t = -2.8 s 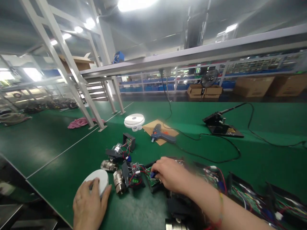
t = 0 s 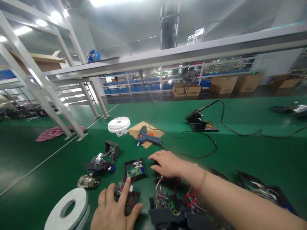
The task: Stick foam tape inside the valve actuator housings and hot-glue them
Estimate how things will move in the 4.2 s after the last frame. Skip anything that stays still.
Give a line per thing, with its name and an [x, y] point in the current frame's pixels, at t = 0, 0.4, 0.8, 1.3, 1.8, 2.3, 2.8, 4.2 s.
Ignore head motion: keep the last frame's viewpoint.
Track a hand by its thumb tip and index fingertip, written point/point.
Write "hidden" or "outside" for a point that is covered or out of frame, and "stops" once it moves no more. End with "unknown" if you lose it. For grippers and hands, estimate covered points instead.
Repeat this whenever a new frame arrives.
black valve actuator with open housing: [131, 185] [140, 191] [153, 186] [141, 190] stops
black valve actuator with open housing: [102, 163] [102, 163] [102, 163] [102, 159] [111, 164] [112, 174] [104, 172] [104, 172]
black valve actuator with open housing: [168, 201] [165, 201] [179, 194] hidden hidden hidden hidden hidden
left hand: [132, 199]/[127, 177] [132, 189]/[131, 172] [150, 188]/[143, 167] [101, 168]/[85, 156] [102, 169]/[91, 156] [108, 194]/[107, 188] [113, 200]/[115, 195] [77, 211]/[74, 202]
right hand: [152, 168]/[149, 160] [154, 179]/[144, 169] [169, 177]/[157, 170] [120, 148]/[119, 139] [125, 156]/[127, 151] [136, 174]/[136, 167] [113, 175]/[119, 176] [119, 173]/[118, 172]

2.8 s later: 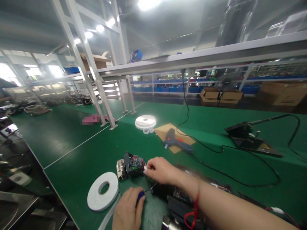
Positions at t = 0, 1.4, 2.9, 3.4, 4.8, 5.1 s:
white foam tape roll: [103, 190] [104, 186] [137, 162] [125, 163] [97, 180] [97, 180]
black valve actuator with open housing: [136, 167] [137, 167] [154, 177] [150, 172] [137, 165] [137, 165]
left hand: [143, 197]/[144, 192] [112, 194]/[109, 184] [145, 170]/[142, 159] [137, 171]/[127, 161] [149, 187]/[149, 166] [150, 186]/[150, 165]
right hand: [145, 172]/[149, 175] [151, 172]/[150, 171] [154, 170]/[151, 169] [154, 168]/[155, 168] [160, 178]/[155, 178] [160, 180]/[155, 183]

